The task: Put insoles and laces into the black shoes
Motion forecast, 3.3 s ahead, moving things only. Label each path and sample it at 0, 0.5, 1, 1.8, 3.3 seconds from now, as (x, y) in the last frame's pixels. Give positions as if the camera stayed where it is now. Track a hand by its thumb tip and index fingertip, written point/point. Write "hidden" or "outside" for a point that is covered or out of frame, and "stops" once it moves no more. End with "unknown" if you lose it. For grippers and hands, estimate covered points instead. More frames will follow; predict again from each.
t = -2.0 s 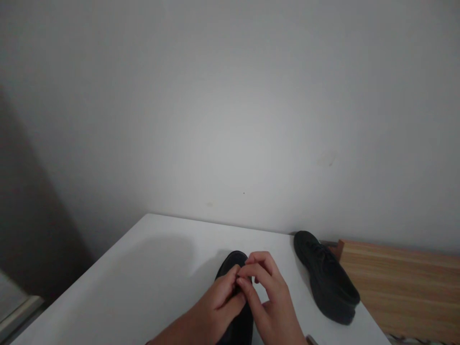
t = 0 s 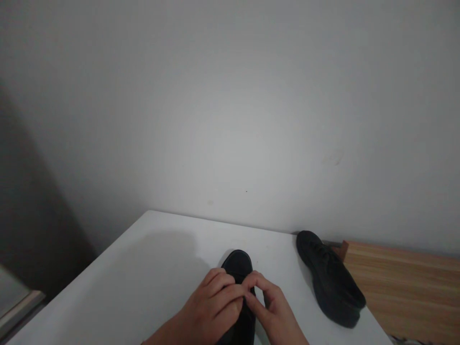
left hand: (238, 298)/(243, 311) (215, 301)/(216, 307) (248, 292)/(246, 298) (238, 294)/(240, 301) (234, 297)/(239, 305)
right hand: (242, 290)/(243, 297) (267, 295)/(267, 303) (258, 305)/(256, 308) (258, 302)/(252, 304) (248, 295)/(242, 300)

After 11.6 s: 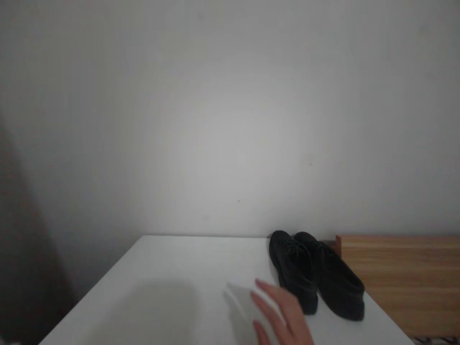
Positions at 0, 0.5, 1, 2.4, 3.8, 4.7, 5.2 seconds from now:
black shoe: (293, 270) (290, 293) outside outside stops
black shoelace: (292, 251) (292, 251) (292, 251) (230, 248) (235, 251) (230, 255) (228, 253)

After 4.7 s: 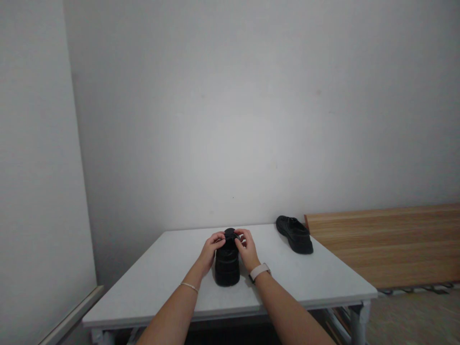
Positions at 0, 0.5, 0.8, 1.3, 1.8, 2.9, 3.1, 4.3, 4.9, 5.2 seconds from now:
left hand: (224, 235)/(225, 233) (219, 237)/(221, 235) (220, 238)/(222, 236) (223, 234)/(224, 234) (221, 235)/(222, 234) (221, 237)/(223, 237) (220, 237)/(223, 237) (218, 241)/(221, 240) (212, 237)/(215, 238) (209, 236)/(213, 238)
right hand: (234, 236)/(235, 233) (238, 233)/(238, 231) (237, 234)/(236, 235) (238, 232)/(237, 232) (238, 233)/(237, 232) (238, 233)/(236, 234) (238, 233)/(235, 235) (238, 236)/(235, 237) (243, 232)/(239, 234) (244, 231)/(240, 235)

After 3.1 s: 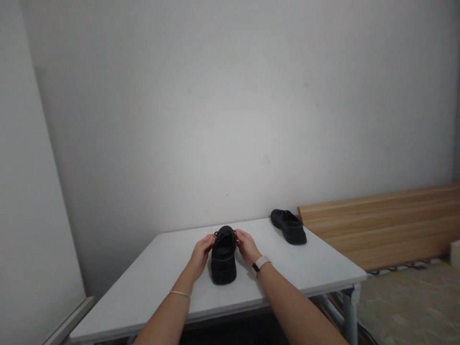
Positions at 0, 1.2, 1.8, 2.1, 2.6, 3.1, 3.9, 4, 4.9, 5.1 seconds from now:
left hand: (215, 235)/(218, 234) (214, 239)/(216, 238) (208, 236)/(210, 236) (204, 234)/(208, 237) (209, 237)/(211, 238) (213, 239)/(215, 238) stops

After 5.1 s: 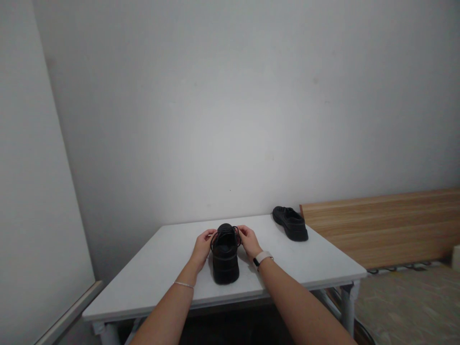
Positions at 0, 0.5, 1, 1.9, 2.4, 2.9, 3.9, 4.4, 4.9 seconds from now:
left hand: (218, 232)/(218, 231) (217, 232)/(218, 232) (216, 232)/(218, 232) (214, 231)/(216, 232) (210, 228)/(213, 229) (209, 228)/(212, 230) (205, 229)/(208, 229) (202, 227)/(205, 228) (198, 225)/(204, 226)
right hand: (234, 228)/(233, 229) (234, 228)/(233, 229) (235, 228)/(234, 229) (237, 226)/(236, 228) (241, 223)/(238, 225) (242, 223)/(239, 224) (244, 223)/(243, 223) (249, 221)/(246, 221) (247, 221)/(242, 224)

